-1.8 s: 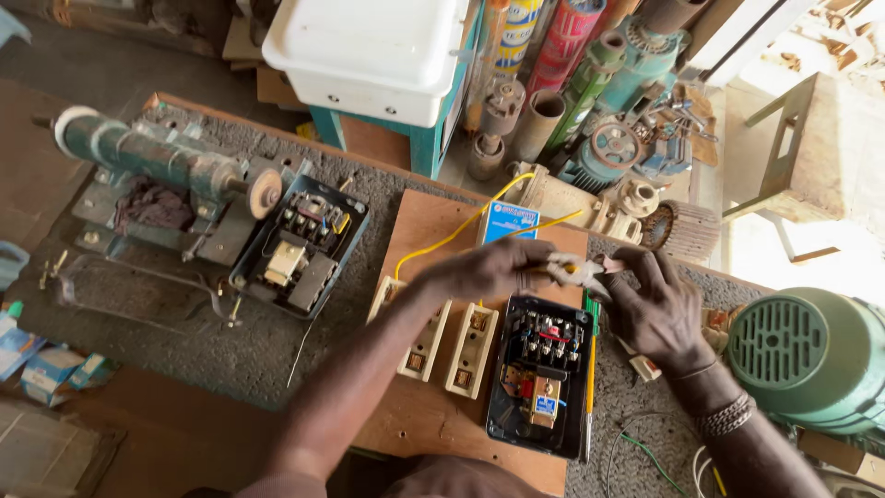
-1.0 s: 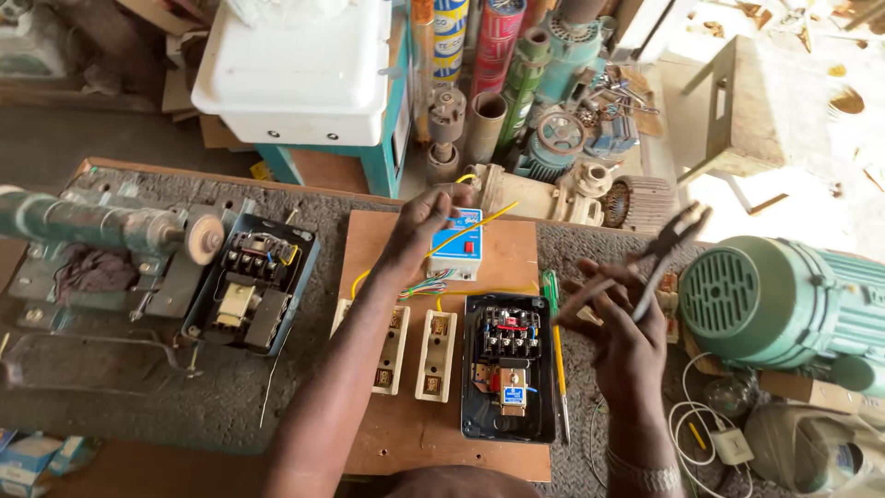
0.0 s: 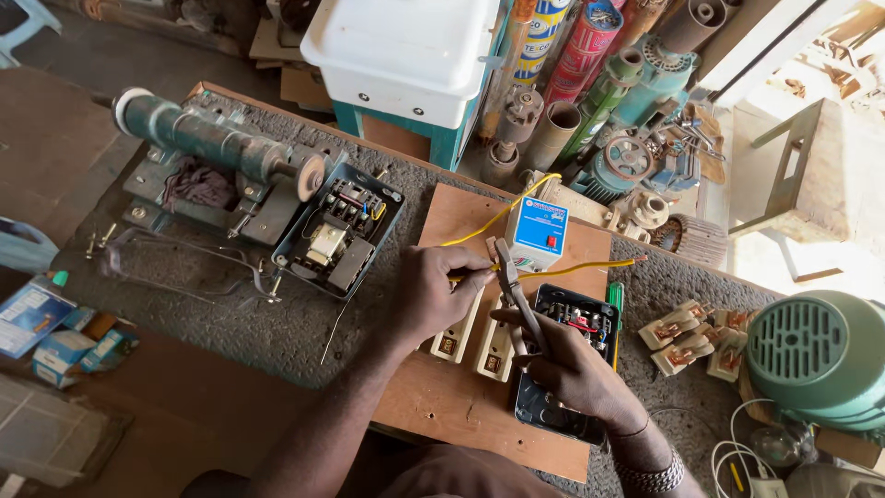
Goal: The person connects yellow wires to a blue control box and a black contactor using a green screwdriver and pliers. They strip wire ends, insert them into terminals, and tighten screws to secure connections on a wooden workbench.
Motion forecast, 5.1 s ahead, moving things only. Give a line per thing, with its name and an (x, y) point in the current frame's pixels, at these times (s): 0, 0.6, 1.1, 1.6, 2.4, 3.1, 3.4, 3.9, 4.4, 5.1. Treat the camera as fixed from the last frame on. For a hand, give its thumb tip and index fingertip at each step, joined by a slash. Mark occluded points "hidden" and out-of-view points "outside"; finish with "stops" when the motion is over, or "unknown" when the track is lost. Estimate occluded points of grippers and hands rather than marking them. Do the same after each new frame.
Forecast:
metal pliers: (516, 293) (508, 271) (529, 275) (529, 256) (521, 234) (534, 237) (551, 226) (570, 210) (541, 237) (555, 240)
yellow wire: (470, 274) (462, 237) (482, 259) (465, 242) (465, 213) (486, 222) (500, 213) (523, 175) (495, 233) (518, 222)
left hand: (491, 270)/(488, 267) (480, 256)/(479, 253) (501, 282)/(502, 280) (497, 245)/(494, 246) (495, 221)/(489, 230) (522, 262)/(508, 241) (544, 232)/(513, 231) (558, 217)/(529, 211) (517, 244)/(526, 250) (551, 244)/(516, 240)
right hand: (531, 374)/(497, 314) (526, 309)/(512, 290) (543, 285)/(528, 264) (555, 297)/(534, 270) (546, 283)/(521, 254) (548, 251)/(542, 240) (543, 265)/(536, 256) (535, 256)/(534, 229) (548, 221)/(553, 215) (535, 279)/(536, 274)

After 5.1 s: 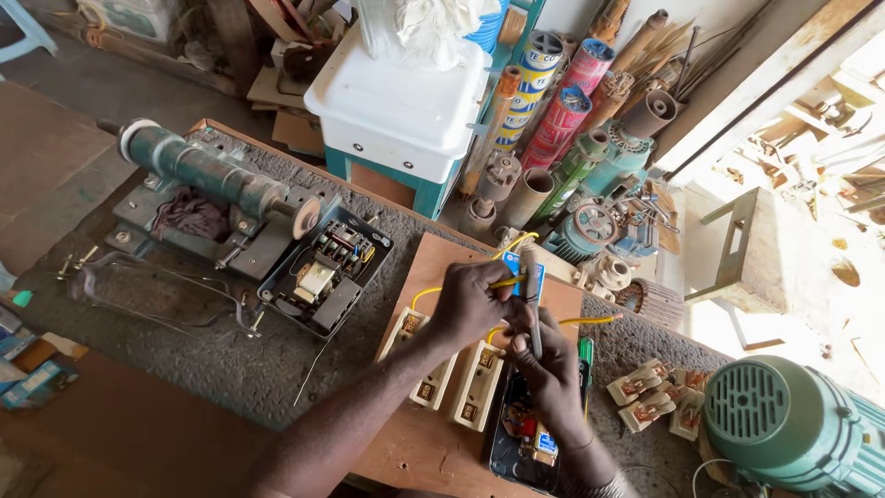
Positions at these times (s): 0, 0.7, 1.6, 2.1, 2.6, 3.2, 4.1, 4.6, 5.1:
metal pliers: (532, 299) (647, 287) (531, 334) (548, 314) (670, 301) (545, 348) (618, 306) (645, 449) (673, 491)
yellow wire: (506, 282) (527, 267) (510, 316) (525, 292) (549, 281) (536, 318) (538, 284) (520, 336) (520, 336)
yellow wire: (434, 289) (434, 289) (434, 289) (434, 289) (434, 289) (434, 289) (434, 289) (461, 279) (416, 232)
left hand: (529, 303)/(497, 297) (520, 275)/(529, 277) (519, 326)/(507, 315) (550, 316)/(500, 307) (538, 284)/(538, 295) (521, 321)/(529, 314) (571, 295)/(542, 309) (508, 254)/(494, 251) (411, 156)/(436, 163)
right hand: (513, 335)/(514, 330) (607, 322)/(616, 288) (544, 384)/(539, 370) (515, 355)/(518, 332) (626, 348)/(643, 299) (528, 410)/(524, 367) (559, 381)/(587, 313) (599, 497)/(614, 441) outside/(632, 472)

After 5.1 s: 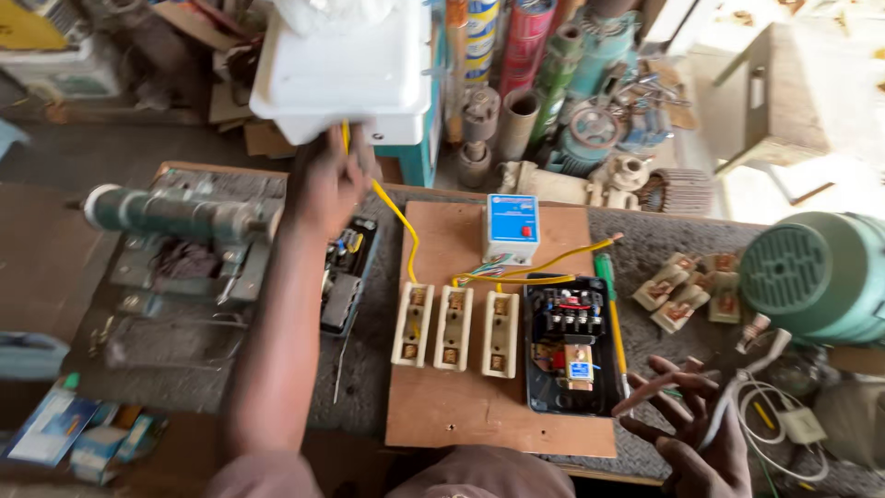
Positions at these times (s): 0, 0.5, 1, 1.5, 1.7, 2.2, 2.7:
metal pliers: (725, 379) (536, 338) (516, 314) (512, 316) (510, 318) (499, 308) (528, 305)
yellow wire: (390, 203) (399, 255) (419, 265) (389, 273) (387, 272) (392, 264) (410, 282)
left hand: (349, 128)/(379, 125) (431, 262)/(436, 266) (477, 289)/(472, 284) (487, 307)/(475, 300) (485, 308)/(474, 300) (464, 297)/(464, 291) (485, 309)/(486, 309)
right hand: (663, 440)/(679, 371) (553, 421)/(516, 353) (532, 397)/(497, 334) (523, 395)/(493, 339) (520, 385)/(496, 343) (488, 349)/(502, 329) (535, 302)/(531, 291)

